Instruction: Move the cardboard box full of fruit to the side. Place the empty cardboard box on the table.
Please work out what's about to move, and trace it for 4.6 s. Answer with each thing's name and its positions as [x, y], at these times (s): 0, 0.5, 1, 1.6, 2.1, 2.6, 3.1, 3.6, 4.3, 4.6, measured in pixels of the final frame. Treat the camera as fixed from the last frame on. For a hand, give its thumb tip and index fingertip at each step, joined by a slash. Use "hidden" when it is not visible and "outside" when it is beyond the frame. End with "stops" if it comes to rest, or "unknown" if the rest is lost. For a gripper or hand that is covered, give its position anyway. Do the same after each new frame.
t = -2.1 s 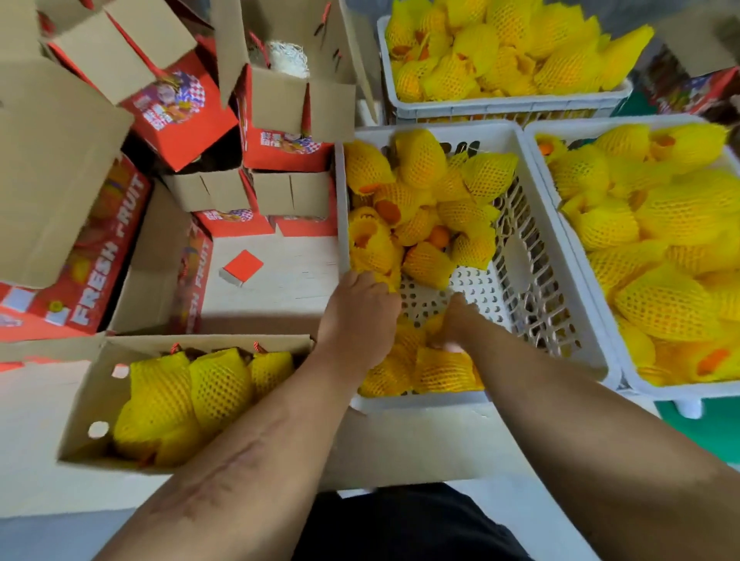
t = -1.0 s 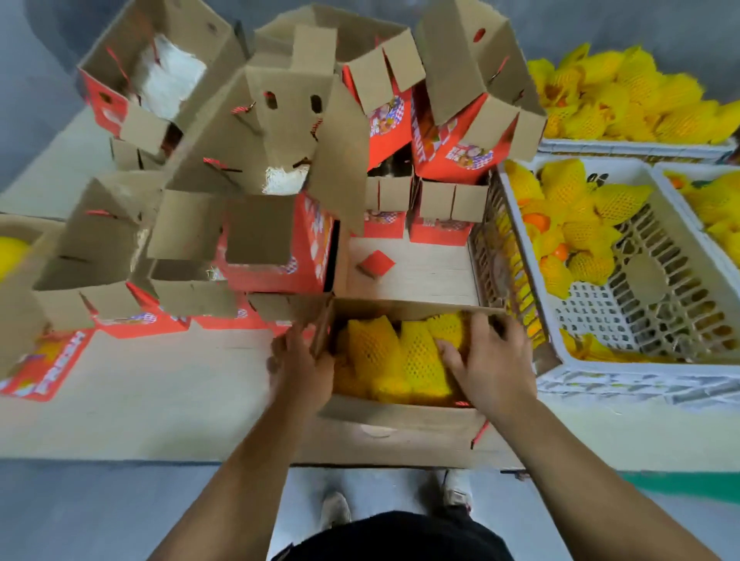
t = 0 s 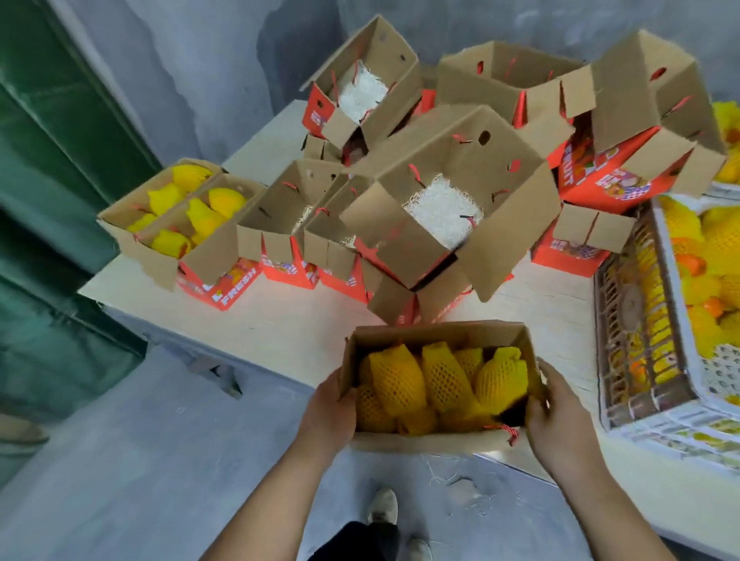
cardboard box full of netted fruit: [439, 385] [399, 368] [340, 348] [222, 274] [183, 128] [199, 72] [250, 163] [230, 146] [275, 156] [275, 156]
red cardboard box with open flaps and paper padding: [445, 208] [445, 208] [445, 208] [445, 208] [445, 208] [445, 208] [445, 208] [445, 208] [456, 225] [458, 223]
left hand: [352, 378]/[362, 367] [320, 343]/[332, 344] [267, 324]/[276, 320] [121, 255]/[145, 250] [78, 132]/[89, 135] [135, 61]/[144, 60] [210, 158]/[215, 157] [237, 150]/[245, 137] [387, 229]/[401, 217] [386, 241]/[403, 216]
right hand: [533, 398]/[527, 358] [463, 370]/[444, 352] [408, 364]/[410, 327] [316, 294]/[290, 264] [270, 138]/[228, 105] [254, 92]/[231, 67] [277, 169]/[286, 159] [280, 140]/[281, 125] [402, 192]/[431, 204] [428, 192]/[413, 205]

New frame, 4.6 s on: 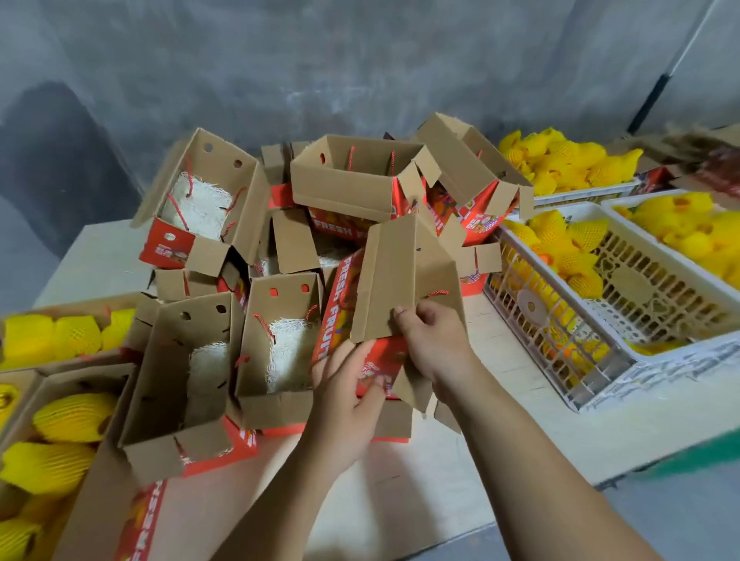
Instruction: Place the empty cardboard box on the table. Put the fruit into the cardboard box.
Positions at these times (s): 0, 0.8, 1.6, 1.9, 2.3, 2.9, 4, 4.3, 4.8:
red cardboard box with open flaps and paper padding: [393, 307] [461, 282] [476, 376] [503, 398] [487, 419] [466, 419] [463, 402] stops
red cardboard box with folded-down flaps: [387, 419] [366, 339] [385, 320] stops
fruit in yellow foam net: hidden hidden hidden hidden hidden hidden [558, 304] [578, 289] [592, 264]
left hand: [375, 375]/[379, 339] [390, 351]/[371, 344] [390, 357]/[384, 347] [427, 395]/[414, 373] [437, 397]/[428, 393] [404, 397]/[388, 383] [572, 293]/[560, 297] [597, 296]/[562, 276] [616, 267]/[571, 268]
right hand: [399, 307]/[395, 328] [528, 326]/[517, 325] [587, 410]/[574, 409] [606, 392]/[628, 395] [580, 404]/[561, 363] [543, 374]/[533, 374] [563, 320]/[560, 297] [576, 295]/[564, 279] [603, 260]/[601, 254]

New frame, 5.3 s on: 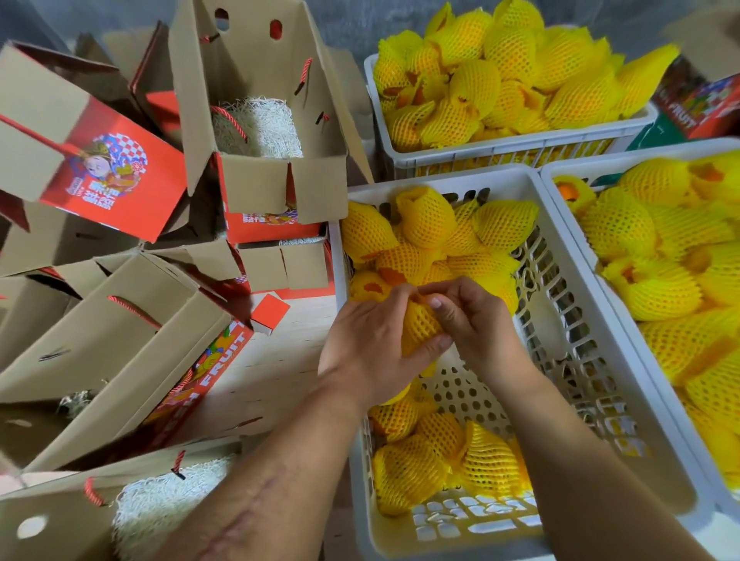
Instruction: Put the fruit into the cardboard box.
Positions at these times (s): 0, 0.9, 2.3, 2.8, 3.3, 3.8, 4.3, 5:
fruit in yellow foam net: [421, 327] [420, 320] [144, 423] [103, 515] [122, 515] [137, 516] stops
fruit in yellow foam net: [425, 216] [425, 216] [211, 423] [123, 499] [188, 472] [191, 483] [194, 494] [194, 494]
left hand: [448, 330]/[416, 293] [448, 323]/[406, 252] [134, 478]/[130, 397] [80, 552]/[92, 518] [160, 516]/[131, 479] [105, 508]/[115, 508] [402, 387]/[407, 388] [386, 346]/[378, 326]
right hand: [432, 293]/[445, 308] [446, 278]/[428, 285] [146, 478]/[198, 414] [93, 521]/[118, 516] [160, 501]/[214, 468] [141, 481]/[124, 483] [419, 397]/[414, 390] [377, 343]/[370, 305]

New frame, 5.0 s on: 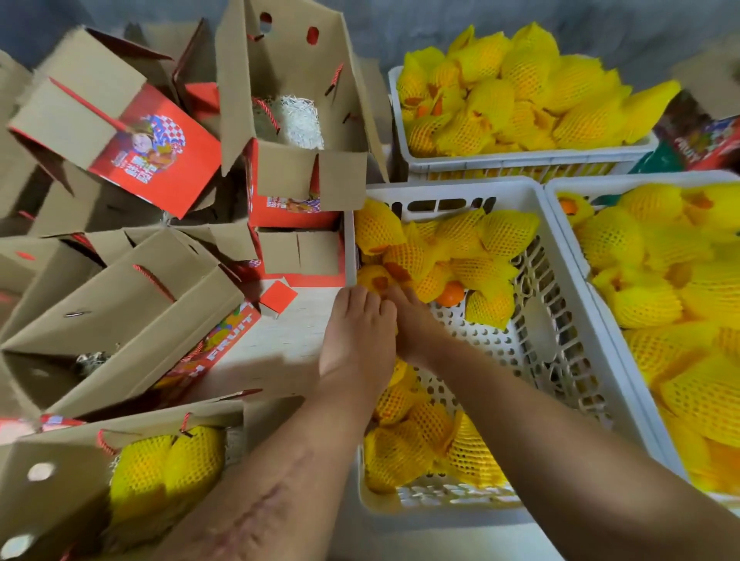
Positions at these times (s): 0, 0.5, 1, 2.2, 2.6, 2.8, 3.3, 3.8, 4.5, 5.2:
fruit in yellow foam net: [430, 281] [435, 280] [427, 312] [413, 313] [409, 297] [404, 299] [217, 337] outside [41, 498] [84, 504]
fruit in yellow foam net: [408, 257] [408, 257] [408, 257] [408, 257] [403, 252] [404, 261] [409, 291] [121, 402] [222, 443] [236, 443]
left hand: [387, 331]/[381, 313] [387, 333]/[382, 309] [403, 335]/[389, 326] [419, 350]/[392, 284] [419, 325]/[390, 255] [419, 322]/[386, 258] [257, 359]/[221, 289] [44, 470]/[24, 389] [28, 504]/[77, 429] outside/[15, 442]
right hand: [378, 332]/[374, 296] [375, 317]/[402, 280] [431, 296]/[407, 324] [448, 281]/[434, 292] [394, 249]/[418, 269] [399, 259]/[406, 272] [370, 310]/[408, 301] [58, 434]/[101, 413] [177, 452]/[225, 437] [51, 544]/[116, 477]

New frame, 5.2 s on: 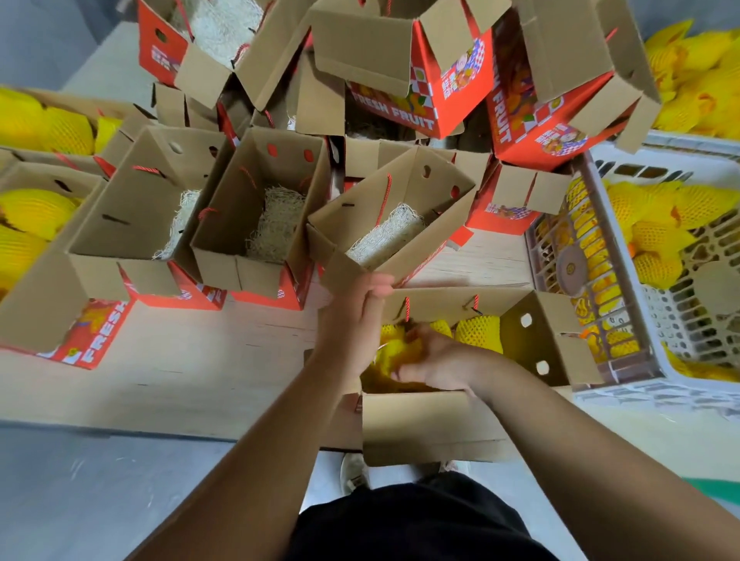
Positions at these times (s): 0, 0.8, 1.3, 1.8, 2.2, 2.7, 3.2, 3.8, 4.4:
fruit in yellow foam net: [397, 353] [459, 371] [459, 371] [459, 371] [459, 371] [459, 371] [459, 371] [459, 371] hidden
fruit in yellow foam net: [672, 371] [672, 371] [672, 371] [662, 380] [681, 292] [692, 290] [689, 286] [739, 254] [470, 321]
fruit in yellow foam net: [619, 351] [619, 351] [619, 351] [619, 351] [619, 351] [619, 351] [624, 361] [727, 298] [497, 334]
left hand: [378, 295]/[395, 283] [493, 304]/[491, 302] [692, 289]/[685, 290] [615, 319]/[607, 323] [653, 310]/[631, 305] [695, 317]/[668, 253] [687, 311]/[648, 264] outside/[695, 237] [472, 297]/[457, 287]
right hand: [392, 374]/[402, 341] [490, 314]/[485, 312] [649, 324]/[639, 300] [655, 366]/[638, 338] [675, 289]/[651, 280] [674, 283]/[639, 285] [617, 356]/[612, 329] outside/[698, 265] [483, 297]/[477, 296]

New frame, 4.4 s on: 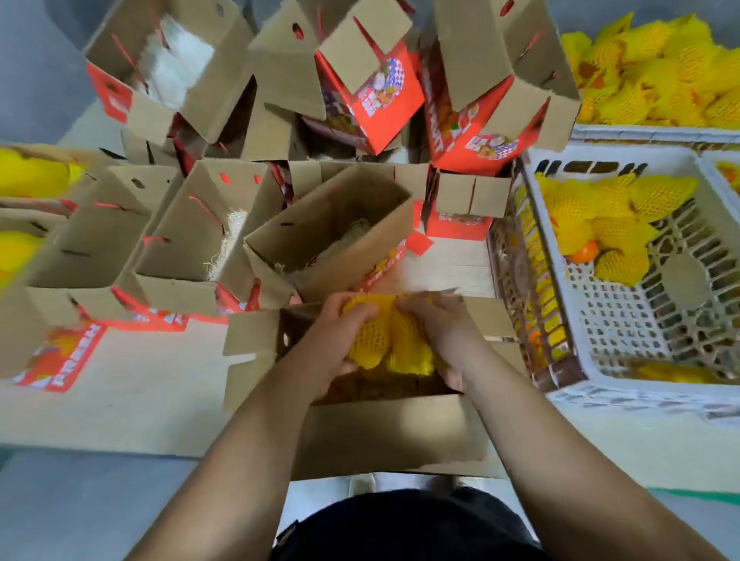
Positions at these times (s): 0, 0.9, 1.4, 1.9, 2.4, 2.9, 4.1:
fruit in yellow foam net: [370, 330] [327, 355] [334, 380] stops
fruit in yellow foam net: [410, 341] [424, 349] [430, 353] [437, 356] [445, 361] [445, 361] hidden
fruit in yellow foam net: [569, 205] [569, 205] [569, 205] [569, 205] [569, 205] [569, 205] [567, 258]
left hand: [379, 305]/[372, 296] [349, 381]/[345, 386] [428, 321]/[428, 336] [615, 251]/[601, 261] [587, 258]/[567, 259] [578, 260]/[560, 257] [597, 263]/[581, 221]
right hand: [396, 305]/[392, 305] [407, 385]/[415, 373] [437, 322]/[423, 318] [623, 271]/[612, 264] [573, 255]/[587, 225] [581, 279]/[593, 244] [610, 224]/[587, 231]

